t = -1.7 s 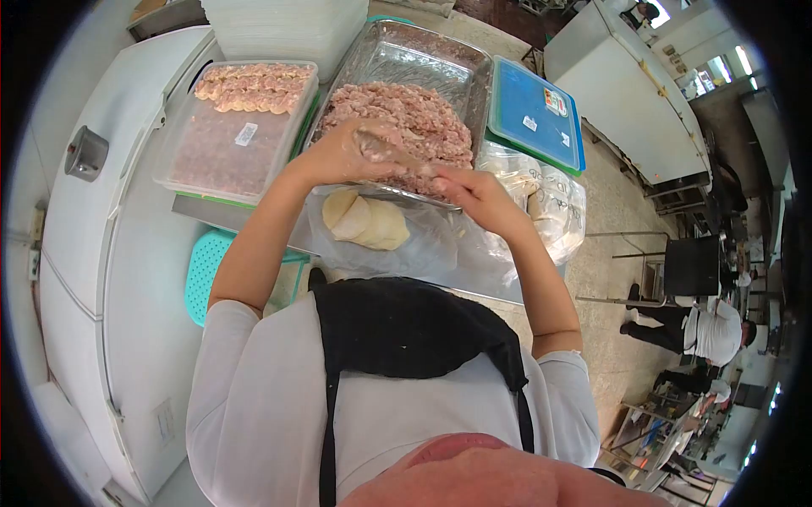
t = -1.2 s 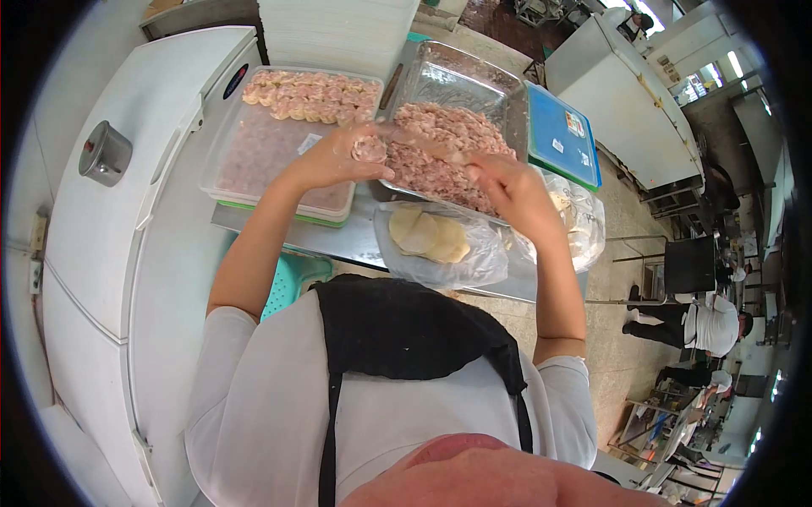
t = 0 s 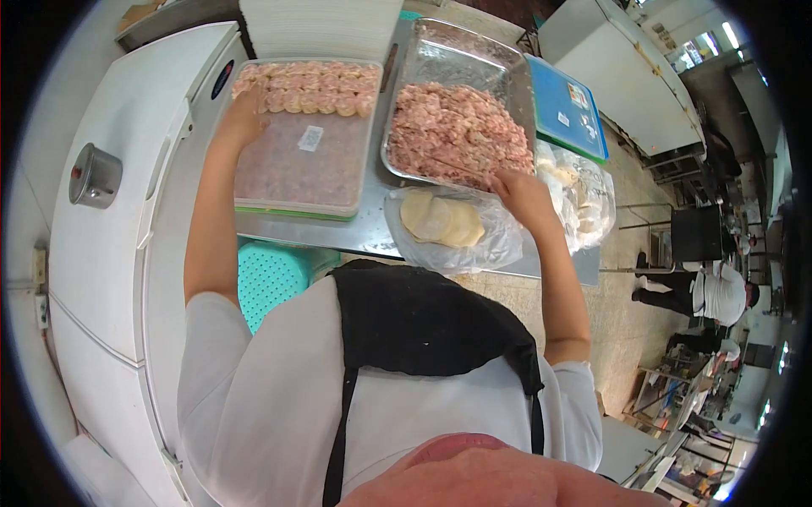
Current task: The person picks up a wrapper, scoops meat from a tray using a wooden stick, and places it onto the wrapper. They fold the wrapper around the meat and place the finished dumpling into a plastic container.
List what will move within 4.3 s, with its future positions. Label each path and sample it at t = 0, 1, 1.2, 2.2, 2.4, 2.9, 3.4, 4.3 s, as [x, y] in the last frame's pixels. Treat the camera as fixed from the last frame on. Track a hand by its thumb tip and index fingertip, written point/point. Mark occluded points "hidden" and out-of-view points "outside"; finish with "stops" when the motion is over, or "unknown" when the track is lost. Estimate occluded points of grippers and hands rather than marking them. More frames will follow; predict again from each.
wooden stick: [469, 176] [470, 177] [462, 160] [496, 143] [499, 145] [535, 163] [510, 158] [517, 166]
dumpling wrapper with meat filling: [416, 209] [416, 206] [432, 198] [452, 135] [466, 135] [530, 155] [480, 152] [496, 167]
left hand: [266, 113]/[259, 79] [411, 196]/[413, 196] [419, 194]/[418, 187] [417, 85]/[449, 92] [441, 83]/[464, 92] [530, 172]/[540, 147] [490, 171]/[473, 147] [505, 185]/[494, 151]
right hand: [493, 175]/[501, 179] [485, 181]/[495, 182] [481, 163]/[483, 168] [524, 161]/[522, 147] [528, 167]/[524, 155] [568, 182]/[552, 172] [534, 178]/[530, 165] [549, 181]/[540, 167]

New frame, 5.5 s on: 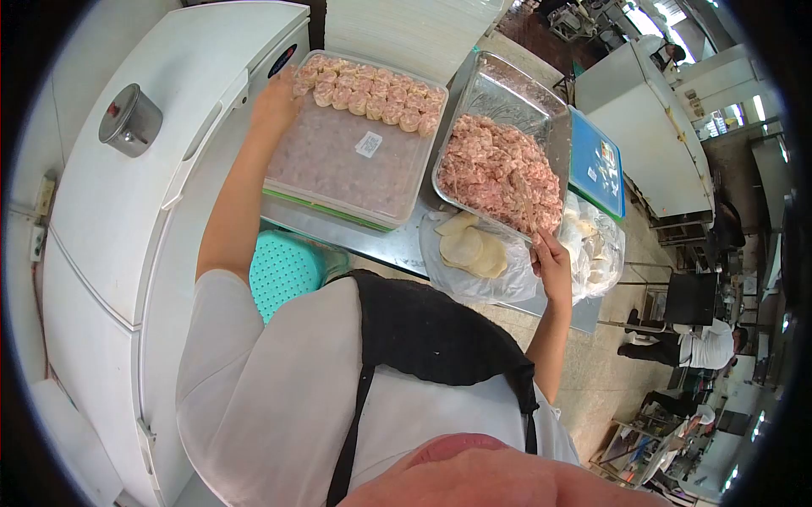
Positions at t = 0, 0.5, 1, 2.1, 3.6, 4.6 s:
wooden stick: [527, 209] [532, 215] [521, 205] [519, 195] [526, 190] [577, 212]
dumpling wrapper with meat filling: hidden hidden hidden [487, 238] [490, 155] [550, 190]
left hand: [300, 91]/[291, 66] [298, 93]/[298, 68] [308, 95]/[306, 60] [507, 240]/[511, 219] [479, 117]/[506, 130] [564, 213]/[569, 190]
right hand: [535, 234]/[528, 226] [538, 238]/[530, 231] [529, 231]/[523, 225] [544, 207]/[545, 206] [548, 208]/[546, 202] [596, 234]/[582, 235]

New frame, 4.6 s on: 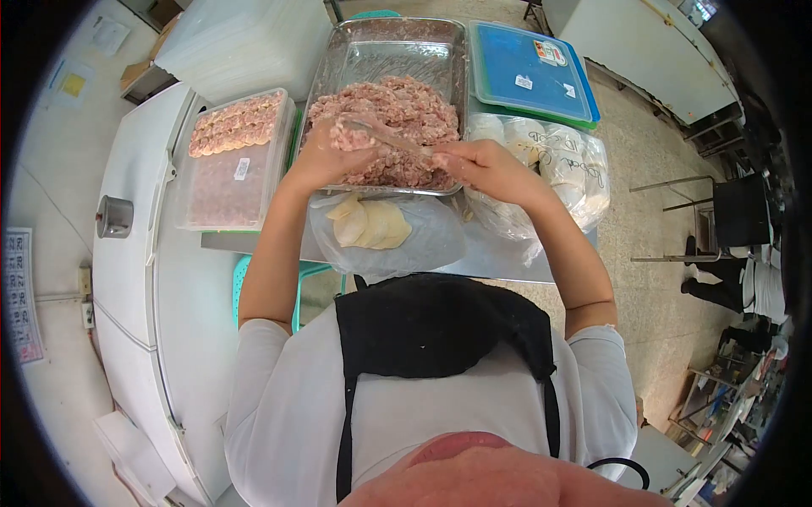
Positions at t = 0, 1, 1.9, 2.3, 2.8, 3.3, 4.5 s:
wooden stick: [396, 141] [404, 159] [349, 168] [309, 175] [390, 189] [398, 179] hidden
dumpling wrapper with meat filling: [351, 134] [355, 154] [318, 160] [267, 165] [261, 152] stops
left hand: [376, 152]/[377, 121] [378, 168]/[375, 137] [337, 174]/[333, 138] [276, 185]/[274, 155] [262, 157]/[252, 125] [253, 156]/[248, 119] [308, 209]/[313, 204]
right hand: [439, 156]/[437, 165] [443, 163]/[436, 155] [398, 177]/[397, 162] [345, 187]/[351, 168] [405, 218]/[409, 209] [406, 203]/[407, 197] [351, 168]/[361, 169]

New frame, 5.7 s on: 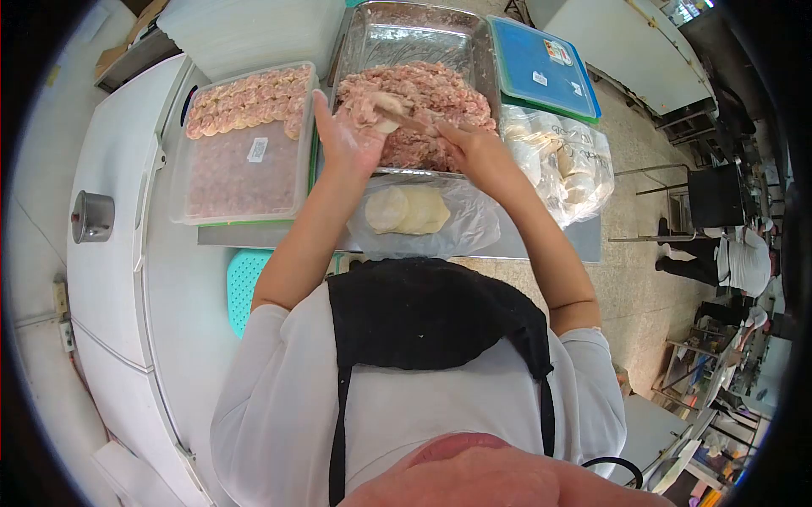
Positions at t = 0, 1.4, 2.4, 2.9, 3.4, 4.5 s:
wooden stick: [409, 122] [472, 114] [393, 133] [360, 158] [444, 172] hidden
dumpling wrapper with meat filling: [377, 112] [418, 117] [352, 130] [257, 146] [275, 132] [278, 130]
left hand: [316, 89]/[367, 79] [447, 134]/[437, 118] [374, 153]/[362, 119] [272, 169]/[267, 138] [280, 133]/[257, 90] [391, 206]/[385, 198]
right hand: [446, 138]/[443, 123] [505, 132]/[494, 118] [446, 149]/[442, 129] [396, 182]/[397, 163] [457, 189]/[460, 179] [451, 170]/[454, 169]

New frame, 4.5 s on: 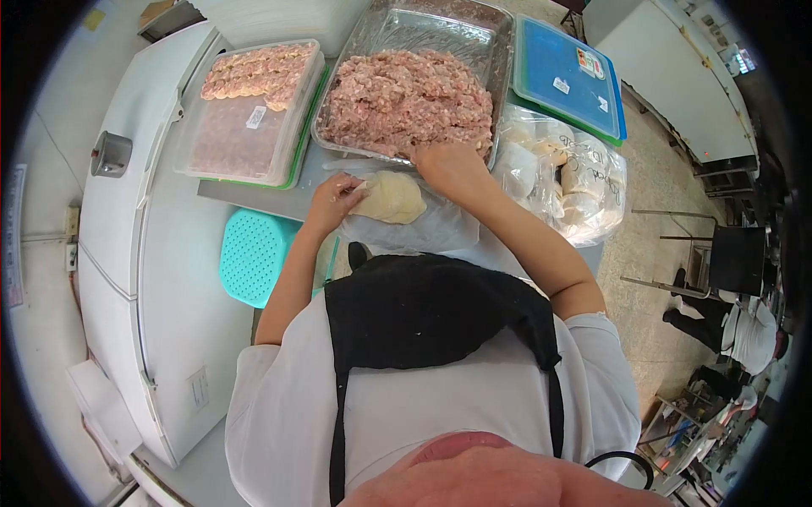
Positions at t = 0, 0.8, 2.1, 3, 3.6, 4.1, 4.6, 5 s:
wooden stick: hidden hidden [402, 100] [453, 110] [430, 108] [439, 125] [479, 117] [304, 134]
dumpling wrapper with meat filling: [368, 195] [319, 190] [372, 99] [403, 100] [389, 104] [404, 116] [381, 116] [293, 126]
left hand: [364, 189]/[362, 180] [310, 171]/[322, 163] [325, 63]/[374, 64] [429, 117]/[428, 76] [408, 119]/[401, 110] [426, 135]/[432, 109] [395, 141]/[399, 80] [308, 151]/[323, 115]
right hand: [426, 161]/[431, 161] [387, 132]/[395, 134] [457, 135]/[459, 124] [495, 124]/[490, 131] [479, 131]/[474, 119] [487, 143]/[476, 129] [507, 146]/[508, 137] [351, 146]/[359, 124]

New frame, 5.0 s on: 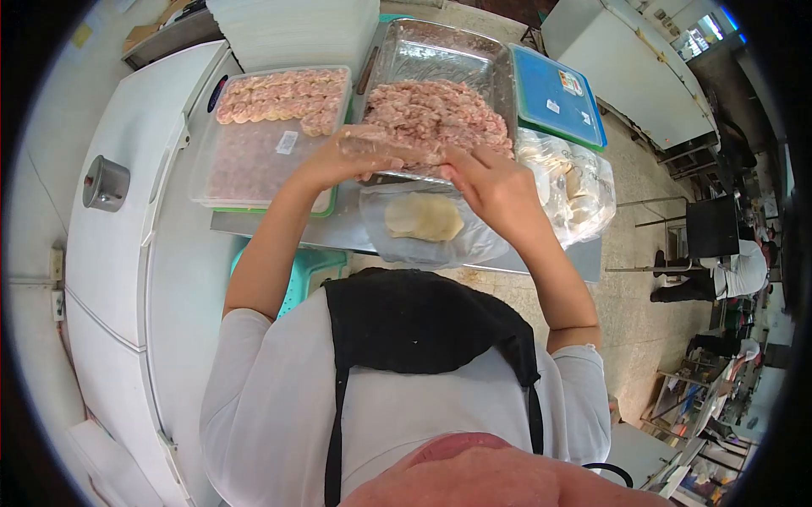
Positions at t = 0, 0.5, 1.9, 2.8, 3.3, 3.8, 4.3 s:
wooden stick: [403, 152] [351, 157] [491, 157] [463, 168] [459, 137] [453, 103] [468, 127]
dumpling wrapper with meat filling: [359, 147] [313, 157] [304, 134] [297, 122] stops
dumpling wrapper with meat filling: hidden hidden [413, 212] [416, 208] [354, 123] [423, 101] [429, 101]
left hand: [395, 169]/[392, 138] [328, 177]/[329, 148] [319, 133]/[315, 96] [409, 197]/[405, 195] [338, 111]/[341, 104] [397, 77]/[414, 73] [386, 66]/[425, 75]
right hand: [455, 165]/[460, 146] [386, 181]/[389, 161] [513, 165]/[519, 172] [478, 163]/[483, 170] [434, 163]/[444, 167] [465, 119]/[462, 131] [502, 151]/[499, 138]

